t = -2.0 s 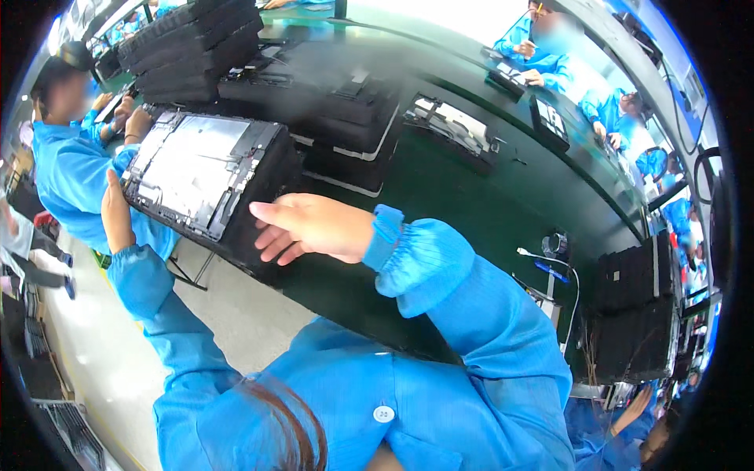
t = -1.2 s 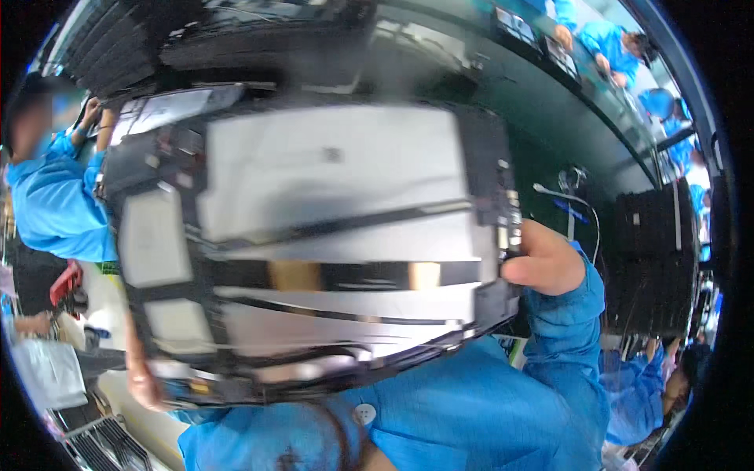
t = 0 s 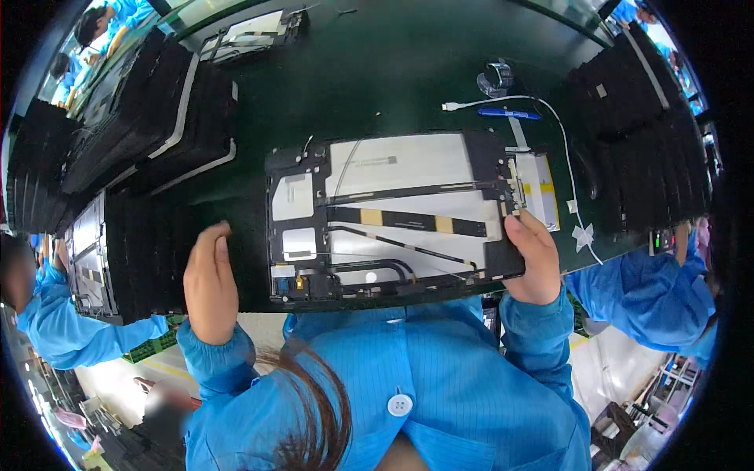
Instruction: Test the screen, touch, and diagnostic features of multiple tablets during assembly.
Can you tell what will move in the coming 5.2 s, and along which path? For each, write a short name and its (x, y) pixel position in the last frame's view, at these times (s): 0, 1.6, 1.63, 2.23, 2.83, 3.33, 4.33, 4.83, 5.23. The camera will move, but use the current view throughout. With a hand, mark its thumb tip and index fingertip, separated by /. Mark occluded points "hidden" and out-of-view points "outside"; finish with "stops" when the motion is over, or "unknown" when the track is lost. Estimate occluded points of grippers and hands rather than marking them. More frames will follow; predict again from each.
tablet screen assembly with ribbon cables: (389, 215) (353, 202) (353, 204) (365, 201) (329, 199) (324, 198) (317, 196) (315, 197) (333, 202)
left hand: (228, 244)/(225, 232) (264, 217)/(271, 191) (268, 213)/(276, 191) (381, 250)/(370, 208) (443, 245)/(443, 224) (494, 205)/(495, 192) (471, 201)/(468, 197) (471, 201)/(470, 192) (361, 175)/(363, 121)
right hand: (508, 217)/(486, 204) (492, 149)/(494, 137) (488, 154)/(491, 145) (517, 166)/(514, 160) (521, 184)/(510, 170) (505, 194)/(506, 182) (493, 192)/(494, 184) (493, 195)/(497, 188) (474, 172)/(463, 143)

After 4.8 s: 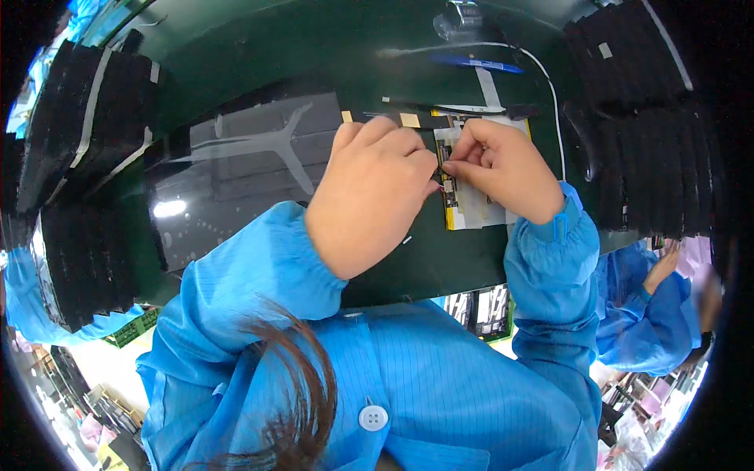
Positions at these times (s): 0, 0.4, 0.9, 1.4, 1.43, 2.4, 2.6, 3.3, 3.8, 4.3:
tablet screen assembly with ribbon cables: (245, 174) (263, 181) (262, 173) (258, 152) (259, 151) (256, 152) (256, 150) (255, 153) stops
left hand: (416, 180)/(415, 168) (274, 150)/(273, 85) (393, 138)/(403, 107) (415, 161)/(421, 141) (413, 162)/(419, 142) (411, 164)/(416, 149) (412, 163)/(420, 148) (412, 165)/(417, 150) (423, 167)/(421, 149) (401, 163)/(411, 120)
right hand: (451, 171)/(458, 162) (425, 140)/(406, 103) (461, 137)/(446, 130) (455, 136)/(443, 104) (454, 137)/(443, 105) (453, 145)/(439, 121) (452, 157)/(442, 129) (447, 157)/(443, 135) (446, 156)/(444, 134) (443, 156)/(447, 141)

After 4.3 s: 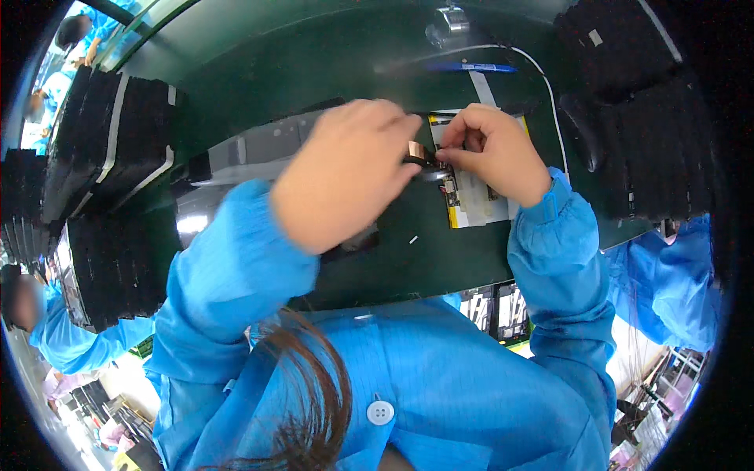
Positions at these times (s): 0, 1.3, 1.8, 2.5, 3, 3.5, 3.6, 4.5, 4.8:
tablet screen assembly with ribbon cables: (265, 168) (291, 196) (259, 190) (297, 162) (307, 155) (265, 182) (264, 181) (267, 181) (283, 175)
left hand: (403, 168)/(409, 128) (203, 219)/(188, 187) (149, 195)/(163, 160) (194, 115)/(231, 119) (197, 113)/(231, 104) (194, 111)/(219, 113) (192, 112)/(217, 114) (209, 157)/(221, 138) (212, 154)/(230, 133)
right hand: (445, 159)/(448, 145) (501, 131)/(494, 115) (504, 126)/(496, 111) (311, 277)/(320, 221) (296, 300)/(298, 268) (188, 124)/(188, 109) (187, 118)/(186, 104) (266, 217)/(203, 171) (416, 131)/(374, 71)

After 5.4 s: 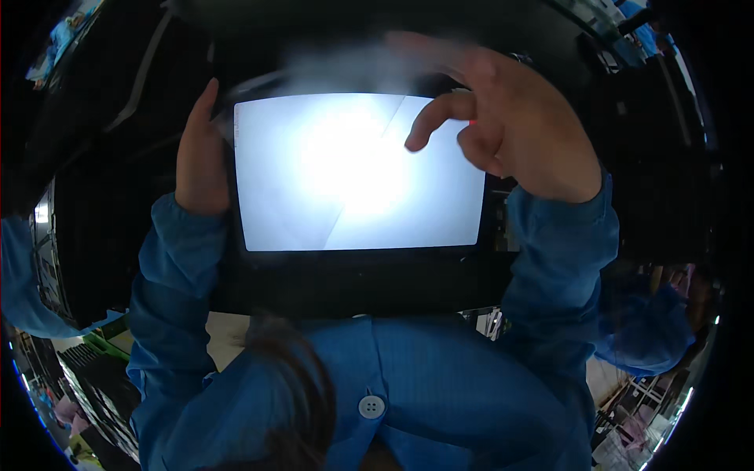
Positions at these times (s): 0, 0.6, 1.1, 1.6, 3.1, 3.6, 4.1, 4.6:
tablet screen assembly with ribbon cables: (359, 171) (379, 162) (342, 168) (308, 169) (306, 166) (304, 168) (314, 162) (310, 155)
left hand: (209, 93)/(257, 92) (238, 103)/(259, 89) (273, 143)/(275, 107) (262, 137)/(272, 110) (208, 101)/(256, 104) (208, 100)/(256, 102) (211, 99)/(264, 100) (202, 101)/(249, 95)
right hand: (470, 62)/(405, 50) (480, 276)/(494, 254) (329, 224)/(325, 171) (310, 212)/(320, 188) (319, 284)/(318, 236) (326, 258)/(289, 216) (338, 274)/(287, 249) (403, 210)/(404, 100)

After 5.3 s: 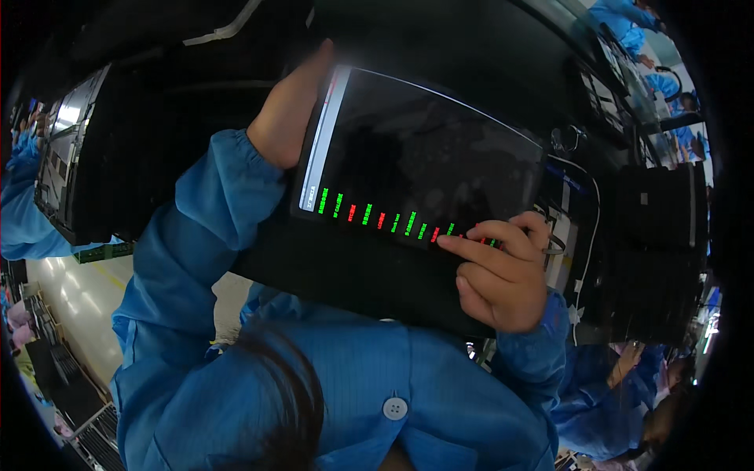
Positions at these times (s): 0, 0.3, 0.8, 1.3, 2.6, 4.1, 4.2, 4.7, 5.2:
tablet screen assembly with ribbon cables: (424, 162) (427, 166) (421, 172) (413, 166) (386, 161) (422, 168) (422, 168) (416, 168) (414, 168)
left hand: (313, 51)/(358, 72) (328, 51)/(362, 72) (321, 50)/(377, 80) (299, 42)/(357, 70) (267, 43)/(315, 61) (314, 41)/(372, 72) (312, 39)/(376, 75) (310, 38)/(371, 75) (313, 39)/(367, 74)
right hand: (461, 278)/(470, 275) (452, 279)/(460, 276) (561, 192)/(565, 191) (548, 186)/(547, 173) (537, 228)/(538, 217) (569, 230)/(576, 210) (550, 232)/(556, 212) (535, 217)/(552, 195) (539, 220)/(532, 216)

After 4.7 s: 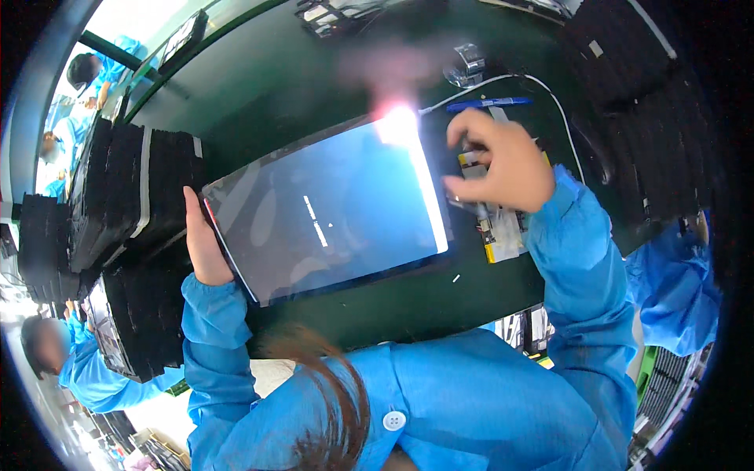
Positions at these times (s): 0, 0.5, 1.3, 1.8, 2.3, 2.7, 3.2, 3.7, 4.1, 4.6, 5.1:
black computer mouse: (593, 147) (593, 147) (593, 147) (593, 147) (593, 147) (590, 139) (570, 138) hidden hidden hidden hidden
left hand: (189, 187)/(244, 174) (188, 190)/(237, 179) (184, 191)/(233, 178) (187, 190)/(231, 179) (189, 187)/(238, 174) (204, 180)/(245, 173) stops
right hand: (451, 177)/(456, 141) (452, 180)/(450, 177) (448, 176)/(449, 181) (448, 175)/(449, 177) (451, 179)/(447, 176) (585, 134)/(580, 114) (555, 137)/(563, 93) (472, 200)/(497, 70) (478, 172)/(469, 137) (468, 152)/(478, 131) (421, 283)/(441, 275)

